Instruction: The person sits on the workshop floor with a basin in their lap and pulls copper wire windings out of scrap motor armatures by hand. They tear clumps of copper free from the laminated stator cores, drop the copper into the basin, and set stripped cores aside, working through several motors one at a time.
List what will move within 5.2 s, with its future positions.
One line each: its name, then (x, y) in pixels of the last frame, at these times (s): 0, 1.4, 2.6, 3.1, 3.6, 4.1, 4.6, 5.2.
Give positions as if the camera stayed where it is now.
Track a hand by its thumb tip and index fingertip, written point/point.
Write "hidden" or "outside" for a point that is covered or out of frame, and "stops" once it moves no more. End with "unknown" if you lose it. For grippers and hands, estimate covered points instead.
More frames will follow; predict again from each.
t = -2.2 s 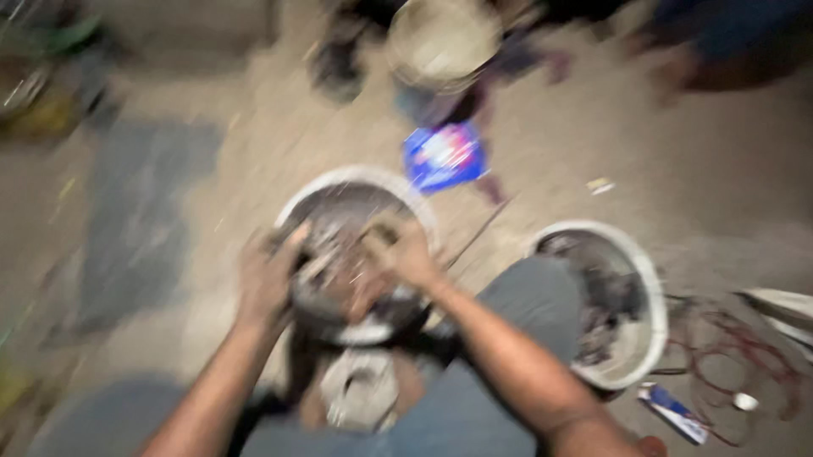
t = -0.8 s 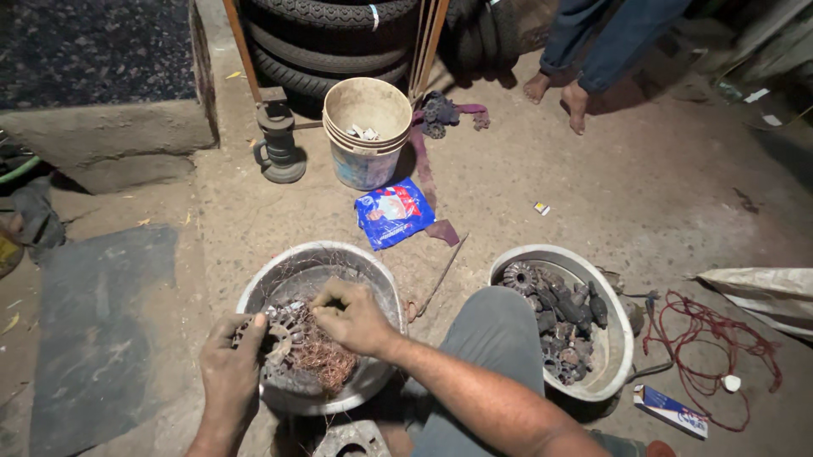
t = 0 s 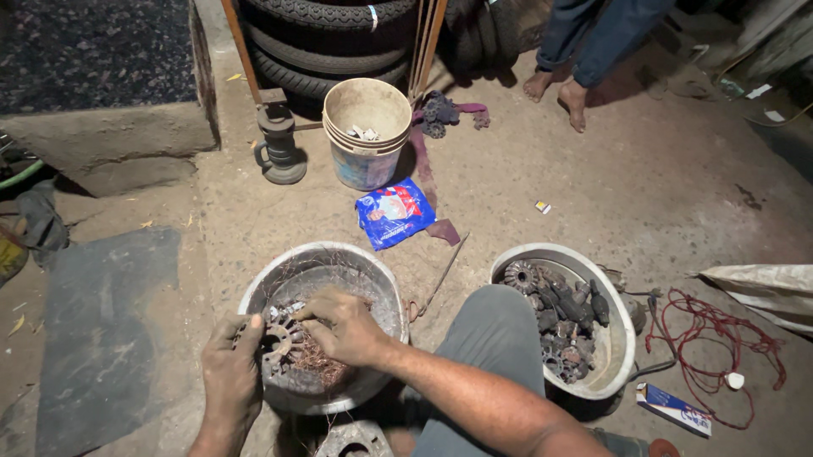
slotted round metal stator core: (267, 341) (263, 351) (263, 352) (264, 349) (252, 348) (259, 351) (262, 342) (270, 343)
tangled clump of copper wire: (318, 355) (325, 357) (312, 365) (311, 363) (299, 363) (308, 364) (309, 353) (318, 357)
left hand: (258, 320)/(262, 322) (257, 329)/(261, 327) (257, 329)/(258, 337) (260, 329)/(253, 333) (249, 329)/(239, 331) (251, 329)/(251, 337) (260, 327)/(252, 331) (274, 327)/(271, 333)
right hand: (309, 324)/(301, 316) (316, 317)/(319, 314) (318, 335)/(312, 329) (316, 331)/(311, 330) (299, 362)/(291, 358) (315, 338)/(312, 334) (315, 318)/(311, 318) (304, 339)/(304, 329)

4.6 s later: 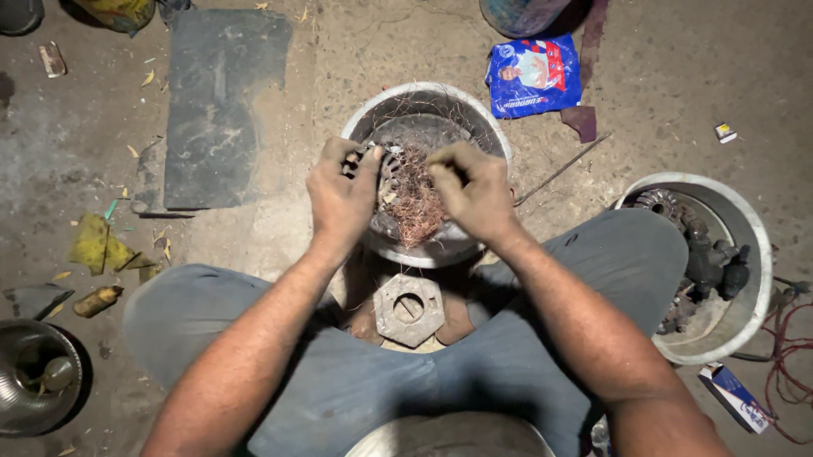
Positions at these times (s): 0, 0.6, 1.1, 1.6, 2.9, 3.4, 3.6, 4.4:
slotted round metal stator core: (372, 171) (378, 176) (399, 177) (370, 182) (385, 123) (339, 86) (351, 63) (391, 114)
tangled clump of copper wire: (414, 203) (421, 211) (446, 213) (453, 210) (409, 202) (409, 193) (409, 190) (410, 175)
left hand: (375, 153)/(364, 155) (388, 160)/(382, 165) (411, 153)/(407, 160) (367, 146)/(364, 156) (396, 89)/(392, 98) (325, 36)/(319, 39) (361, 27)/(349, 28) (386, 64)/(394, 81)
right hand: (440, 166)/(434, 164) (419, 186)/(420, 175) (444, 175)/(444, 171) (477, 146)/(492, 164) (506, 126)/(519, 130) (429, 91)/(439, 83) (449, 101)/(457, 95) (444, 139)/(442, 119)

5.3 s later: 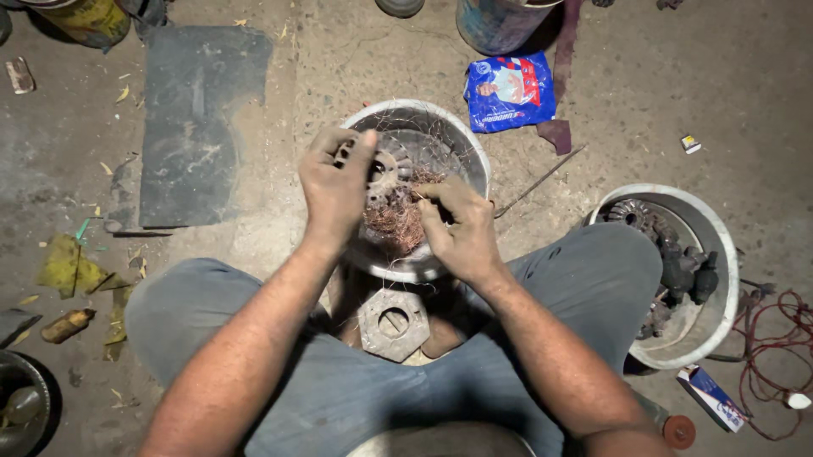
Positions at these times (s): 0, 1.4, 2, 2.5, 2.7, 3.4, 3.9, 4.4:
slotted round metal stator core: (373, 169) (357, 164) (363, 169) (373, 162) (377, 166) (385, 172) (355, 152) (376, 154)
left hand: (374, 138)/(369, 149) (358, 133)/(354, 136) (362, 131)/(364, 139) (372, 128)/(370, 134) (377, 133)/(375, 139) (401, 151)/(380, 145) (371, 129)/(359, 126) (388, 131)/(376, 127)
right hand: (428, 201)/(422, 190) (454, 186)/(444, 181) (463, 173)/(457, 167) (464, 170)/(460, 163) (457, 181)/(458, 155) (437, 192)/(434, 186) (452, 176)/(450, 178) (437, 178)/(434, 167)

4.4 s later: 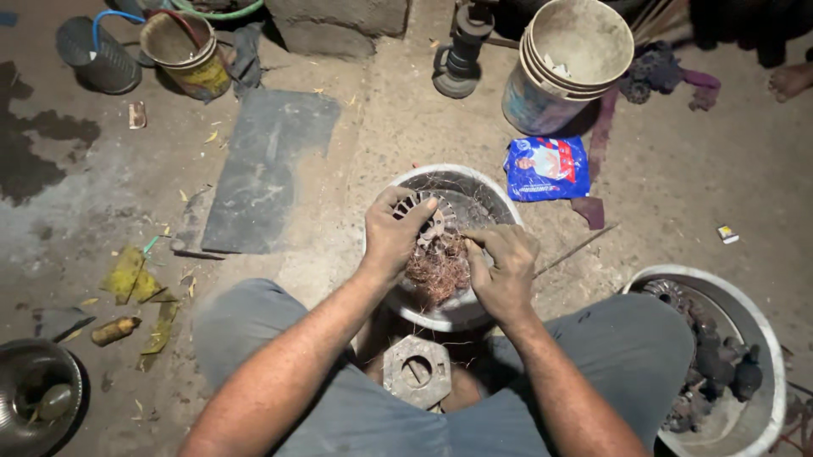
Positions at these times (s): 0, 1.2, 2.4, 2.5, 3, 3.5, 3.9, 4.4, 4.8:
slotted round metal stator core: (420, 220) (419, 227) (412, 215) (409, 211) (418, 212) (402, 199) (420, 206) (421, 208) (416, 201)
tangled clump of copper wire: (438, 267) (440, 265) (455, 259) (455, 261) (464, 261) (457, 254) (458, 258) (454, 254) (469, 255)
left hand: (433, 203)/(424, 199) (431, 208)/(425, 203) (413, 193)/(416, 189) (412, 189)/(412, 186) (430, 193)/(423, 183) (427, 184)/(422, 188) (434, 188)/(425, 186) (431, 183)/(429, 188) (425, 179)/(420, 174)
right hand: (468, 244)/(466, 236) (468, 249)/(470, 229) (463, 238)/(462, 228) (475, 236)/(471, 231) (497, 229)/(484, 223) (489, 232)/(487, 223) (490, 237)/(485, 229) (487, 245)/(483, 232) (474, 241)/(468, 224)

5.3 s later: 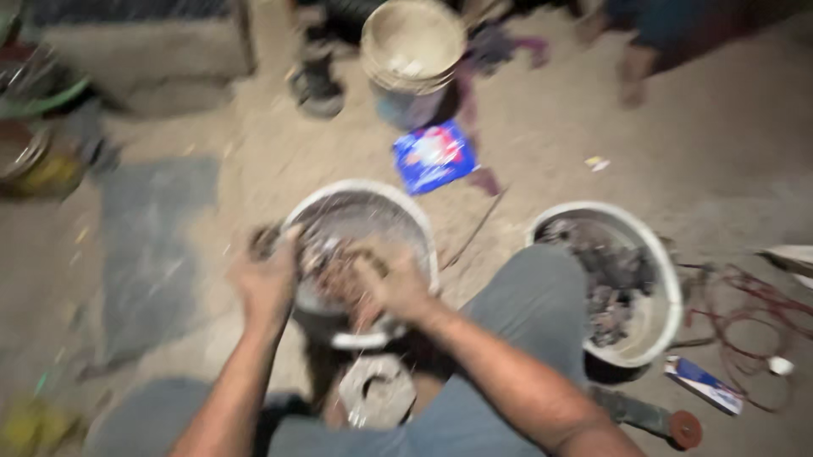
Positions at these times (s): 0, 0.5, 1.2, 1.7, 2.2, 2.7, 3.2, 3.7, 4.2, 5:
slotted round metal stator core: (280, 249) (299, 246) (298, 247) (294, 248) (301, 253) (313, 252) (306, 251) (342, 257) (326, 234) (326, 239)
tangled clump of copper wire: (346, 279) (350, 284) (343, 287) (357, 281) (363, 280) (375, 280) (375, 278) (388, 287) (370, 254) (360, 262)
left hand: (295, 229)/(282, 230) (302, 225)/(293, 224) (300, 228)/(285, 229) (295, 227)/(286, 220) (305, 234)/(298, 228) (318, 235)/(304, 230) (313, 234)/(301, 232) (349, 250)/(344, 235) (328, 222)/(322, 215) (333, 233)/(323, 218)
right hand: (360, 261)/(354, 252) (385, 248)/(377, 243) (365, 259)/(361, 254) (368, 244)/(359, 240) (372, 237)/(366, 238) (385, 239)/(381, 241) (387, 248)/(387, 234) (381, 249)/(375, 240) (412, 213)/(406, 207) (379, 246)/(364, 221)

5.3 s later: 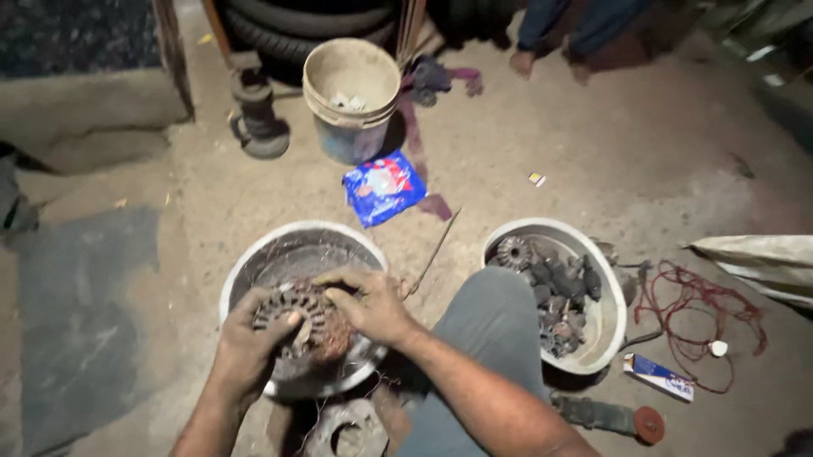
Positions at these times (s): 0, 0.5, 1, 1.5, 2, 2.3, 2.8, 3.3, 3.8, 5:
slotted round metal stator core: (290, 320) (296, 328) (290, 324) (241, 315) (269, 316) (270, 320) (258, 324) (275, 326) (261, 324) (250, 328)
tangled clump of copper wire: (330, 338) (336, 345) (331, 335) (315, 326) (315, 341) (322, 336) (314, 350) (322, 354) (314, 350) (310, 346)
left hand: (299, 316)/(294, 297) (304, 320)/(302, 295) (299, 312)/(288, 298) (254, 301)/(247, 293) (277, 303)/(264, 297) (277, 301)/(272, 295) (268, 306)/(255, 301) (286, 313)/(277, 300) (269, 310)/(262, 299) (261, 311)/(253, 304)
right hand: (329, 293)/(319, 282) (326, 298)/(335, 286) (334, 305)/(331, 302) (333, 297)/(330, 295) (322, 313)/(316, 307) (332, 300)/(330, 298) (328, 318)/(320, 304) (327, 306)/(322, 304) (329, 299)/(324, 297) (328, 304)/(324, 304)

